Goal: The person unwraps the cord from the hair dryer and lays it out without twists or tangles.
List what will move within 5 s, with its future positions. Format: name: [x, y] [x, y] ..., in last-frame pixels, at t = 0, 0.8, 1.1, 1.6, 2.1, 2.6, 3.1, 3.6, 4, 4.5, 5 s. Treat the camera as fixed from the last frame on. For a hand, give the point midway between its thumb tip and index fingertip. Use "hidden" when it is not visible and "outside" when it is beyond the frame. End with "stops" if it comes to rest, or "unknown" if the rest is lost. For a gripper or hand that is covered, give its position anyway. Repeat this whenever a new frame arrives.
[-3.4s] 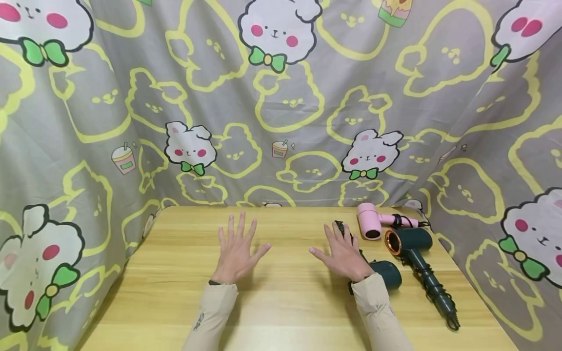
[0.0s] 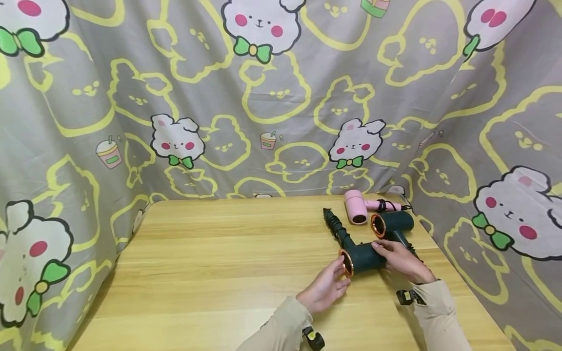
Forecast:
dark green hair dryer with black cord: [355, 252] [349, 250] [334, 251] [313, 251] [302, 249] [301, 249] [301, 248] [296, 250] [284, 246] [272, 232] [263, 221]
left hand: [346, 260] [340, 255] [324, 254] [292, 244] [272, 236] [273, 245] [279, 244] [276, 243] [262, 239] [248, 226] [241, 217]
right hand: [375, 244] [373, 249] [361, 256] [331, 268] [309, 271] [348, 233] [352, 233] [346, 242] [333, 242] [321, 228] [312, 217]

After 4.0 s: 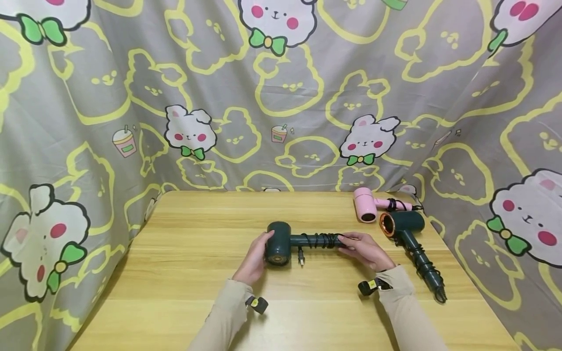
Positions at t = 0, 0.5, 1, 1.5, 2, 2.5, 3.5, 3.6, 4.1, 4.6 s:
dark green hair dryer with black cord: [294, 240] [283, 226] [274, 216] [270, 214] [264, 222] [262, 223] [268, 231] [269, 233] [274, 241] [269, 237]
left hand: [271, 233] [257, 219] [250, 210] [254, 216] [252, 224] [255, 228] [260, 237] [262, 238] [265, 245] [261, 242]
right hand: [341, 239] [329, 224] [321, 213] [316, 212] [311, 215] [308, 217] [298, 220] [295, 221] [302, 227] [309, 223]

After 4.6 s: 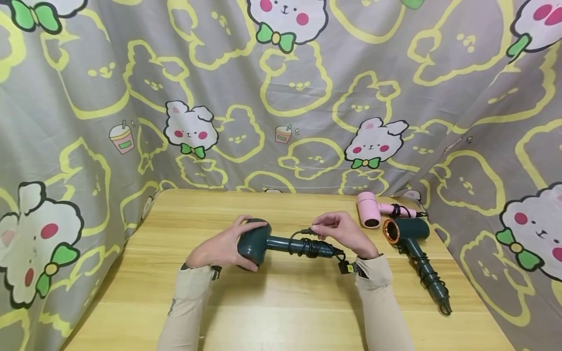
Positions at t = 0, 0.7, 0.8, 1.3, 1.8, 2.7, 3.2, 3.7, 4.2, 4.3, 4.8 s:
dark green hair dryer with black cord: [271, 243] [259, 233] [257, 233] [251, 230] [245, 226] [243, 224] [247, 226] [251, 230] [256, 233] stops
left hand: [263, 247] [252, 240] [250, 239] [243, 236] [238, 233] [234, 232] [237, 233] [241, 236] [245, 238] stops
right hand: [313, 229] [298, 234] [295, 236] [290, 247] [289, 253] [292, 252] [301, 246] [315, 236] [321, 223] [322, 221] [324, 215]

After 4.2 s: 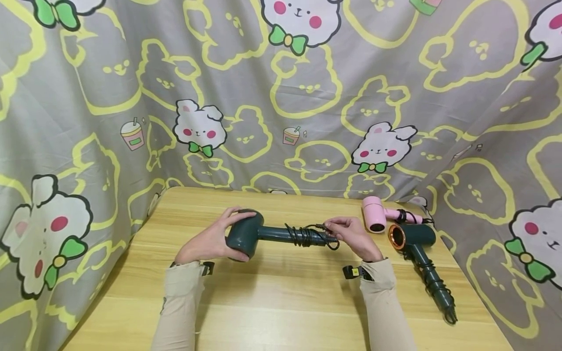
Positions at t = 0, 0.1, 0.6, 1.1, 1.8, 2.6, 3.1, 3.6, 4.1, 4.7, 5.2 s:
dark green hair dryer with black cord: [263, 233] [263, 233] [263, 234] [262, 233] [258, 229] [256, 229] [254, 228] [251, 225] [251, 225] [253, 227] [257, 229]
left hand: [252, 238] [252, 238] [254, 239] [253, 238] [249, 235] [247, 234] [244, 234] [242, 233] [240, 232] [242, 233] [246, 234]
right hand: [327, 225] [328, 224] [330, 217] [331, 215] [329, 217] [320, 234] [316, 247] [315, 256] [314, 259] [319, 246] [328, 228]

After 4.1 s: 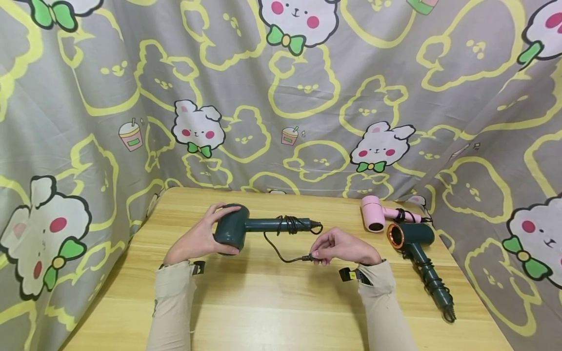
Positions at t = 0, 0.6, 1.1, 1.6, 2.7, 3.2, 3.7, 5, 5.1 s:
right hand: [313, 258] [318, 245] [327, 228] [332, 213] [329, 215] [322, 239] [320, 245] [328, 231] [328, 227]

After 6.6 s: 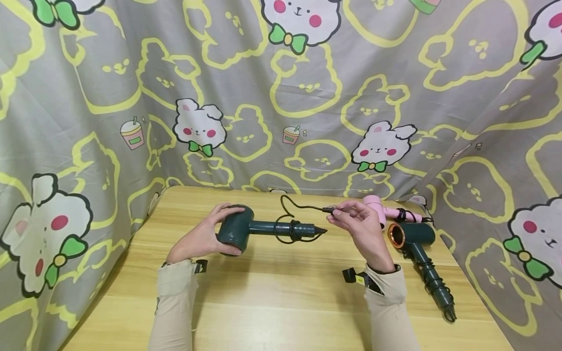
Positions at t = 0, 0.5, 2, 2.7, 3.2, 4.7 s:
right hand: [336, 213] [331, 224] [326, 232] [334, 211] [337, 203] [324, 233]

